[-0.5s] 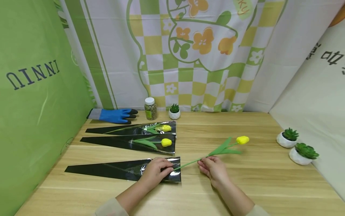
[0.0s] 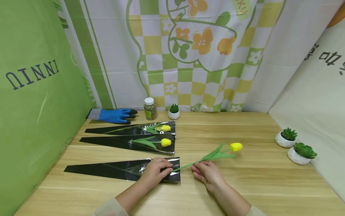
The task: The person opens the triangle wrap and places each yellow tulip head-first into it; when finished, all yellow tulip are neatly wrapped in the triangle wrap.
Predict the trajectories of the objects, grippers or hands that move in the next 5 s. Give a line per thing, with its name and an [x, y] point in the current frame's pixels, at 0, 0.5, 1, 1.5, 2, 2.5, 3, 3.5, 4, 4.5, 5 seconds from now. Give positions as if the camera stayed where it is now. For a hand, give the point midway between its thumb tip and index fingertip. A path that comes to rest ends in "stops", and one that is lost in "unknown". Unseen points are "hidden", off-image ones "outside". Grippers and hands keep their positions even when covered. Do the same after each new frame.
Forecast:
yellow tulip with green stem and leaves: [203, 160] [200, 161] [202, 163] [204, 164] [201, 163] [187, 166] [180, 168] [179, 168] [179, 169] [172, 169] [157, 169]
right hand: [199, 162] [199, 162] [204, 159] [212, 162] [211, 161] [196, 165] [188, 167] [203, 161] [213, 165] [205, 167] [190, 167]

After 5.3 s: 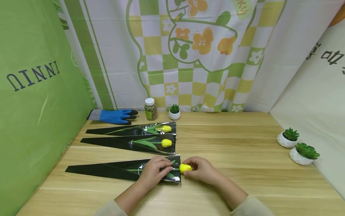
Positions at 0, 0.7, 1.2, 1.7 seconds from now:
yellow tulip with green stem and leaves: [152, 170] [144, 170] [139, 170] [137, 170]
right hand: [185, 168] [180, 168] [178, 169] [176, 169]

